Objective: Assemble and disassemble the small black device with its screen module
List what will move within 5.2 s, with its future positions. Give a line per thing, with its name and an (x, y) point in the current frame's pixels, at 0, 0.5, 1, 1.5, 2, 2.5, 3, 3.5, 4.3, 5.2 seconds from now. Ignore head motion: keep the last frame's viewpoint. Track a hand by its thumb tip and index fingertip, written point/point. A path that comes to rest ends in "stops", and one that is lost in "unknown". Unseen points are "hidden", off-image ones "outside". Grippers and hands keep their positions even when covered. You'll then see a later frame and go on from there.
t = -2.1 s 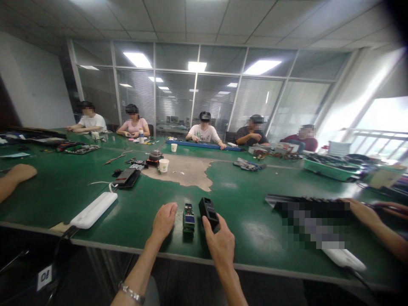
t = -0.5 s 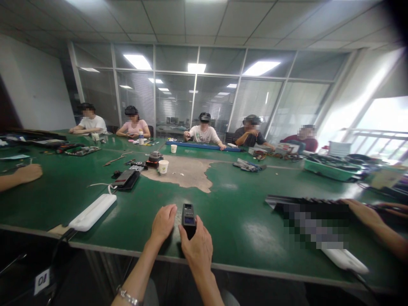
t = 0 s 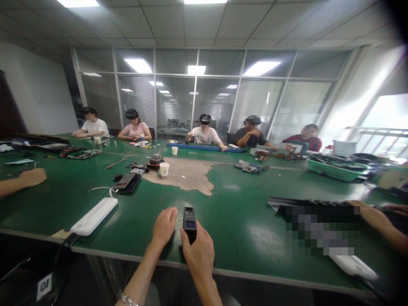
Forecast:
black plastic device casing: (190, 223) (189, 219) (209, 220) (208, 222) (208, 222) (207, 222) (206, 213) (189, 215) stops
right hand: (186, 230)/(194, 221) (186, 225)/(194, 216) (208, 225)/(213, 218) (205, 230)/(217, 221) (205, 229)/(215, 221) (206, 230)/(213, 221) (204, 220)/(210, 213) (187, 219)/(194, 213) (184, 227)/(197, 216) (187, 223)/(192, 214)

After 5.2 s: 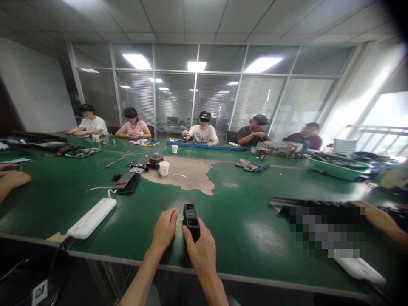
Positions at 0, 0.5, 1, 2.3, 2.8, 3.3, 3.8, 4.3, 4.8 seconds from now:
black plastic device casing: (191, 220) (208, 213) (209, 222) (193, 217) (191, 220) (190, 223) (191, 225) (193, 216) (207, 220)
right hand: (189, 227)/(194, 217) (206, 219)/(212, 211) (208, 228)/(214, 220) (190, 223)/(197, 215) (188, 228)/(195, 218) (185, 232)/(200, 217) (187, 233)/(195, 221) (192, 223)/(196, 213) (205, 226)/(211, 217)

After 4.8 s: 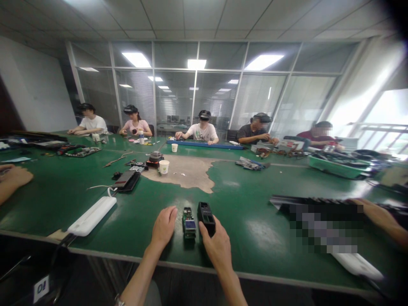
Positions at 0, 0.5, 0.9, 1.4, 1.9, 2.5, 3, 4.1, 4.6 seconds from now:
black plastic device casing: (206, 218) (207, 222) (207, 223) (206, 222) (198, 211) (189, 217) (189, 221) stops
right hand: (204, 224)/(210, 215) (203, 229)/(216, 218) (203, 229)/(216, 218) (205, 228)/(212, 219) (198, 220)/(205, 210) (186, 223)/(195, 213) (184, 229)/(196, 215) (186, 230)/(197, 218) (186, 230)/(194, 219)

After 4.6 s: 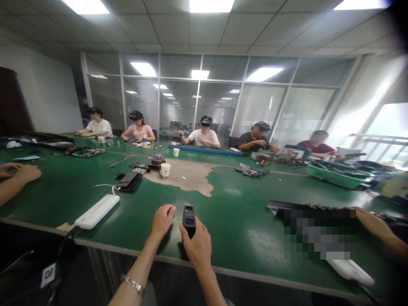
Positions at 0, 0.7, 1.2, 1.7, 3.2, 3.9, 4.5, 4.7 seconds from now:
black plastic device casing: (189, 220) (189, 221) (189, 220) (192, 209) (207, 222) (195, 212) (190, 215) (189, 217)
right hand: (185, 226)/(192, 217) (184, 226)/(194, 216) (185, 226)/(193, 216) (189, 214)/(195, 204) (202, 229)/(215, 219) (193, 217)/(200, 209) (186, 220)/(194, 212) (185, 222)/(194, 213)

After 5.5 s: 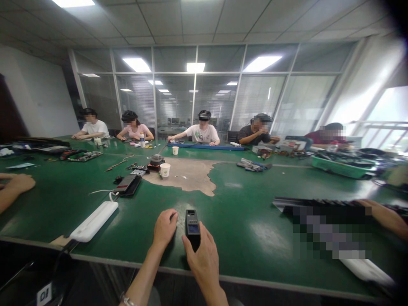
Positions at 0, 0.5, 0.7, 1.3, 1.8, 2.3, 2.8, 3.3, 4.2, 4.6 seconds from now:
black plastic device casing: (193, 228) (192, 227) (192, 225) (214, 219) (216, 227) (216, 227) (213, 222) (193, 219) (192, 227) (192, 227)
right hand: (187, 237)/(200, 222) (188, 234)/(197, 224) (188, 231)/(196, 221) (212, 224)/(218, 215) (214, 233)/(220, 224) (211, 234)/(226, 223) (210, 228)/(216, 219) (190, 225)/(196, 216) (187, 235)/(201, 222) (189, 234)/(196, 224)

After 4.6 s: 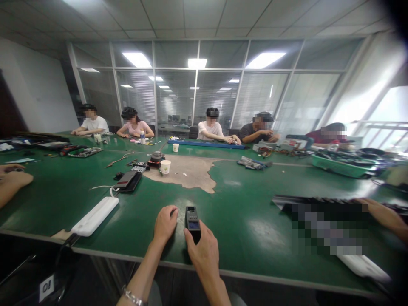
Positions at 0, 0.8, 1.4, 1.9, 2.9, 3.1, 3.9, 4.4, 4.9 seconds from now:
black plastic device casing: (193, 223) (215, 219) (215, 224) (215, 224) (192, 217) (191, 221) (191, 221) (190, 219) (207, 211)
left hand: (177, 210)/(179, 209) (177, 210)/(178, 209) (177, 210)/(179, 211) (177, 210)/(178, 211) (176, 210)/(178, 210) (176, 211)/(179, 210) (178, 209)/(180, 208) (171, 208)/(178, 206) (170, 205)/(176, 202)
right hand: (190, 230)/(196, 220) (215, 225)/(220, 217) (210, 231)/(225, 220) (211, 231)/(220, 221) (189, 223)/(196, 213) (188, 227)/(197, 217) (187, 228)/(197, 215) (185, 224)/(190, 217) (205, 218)/(211, 207)

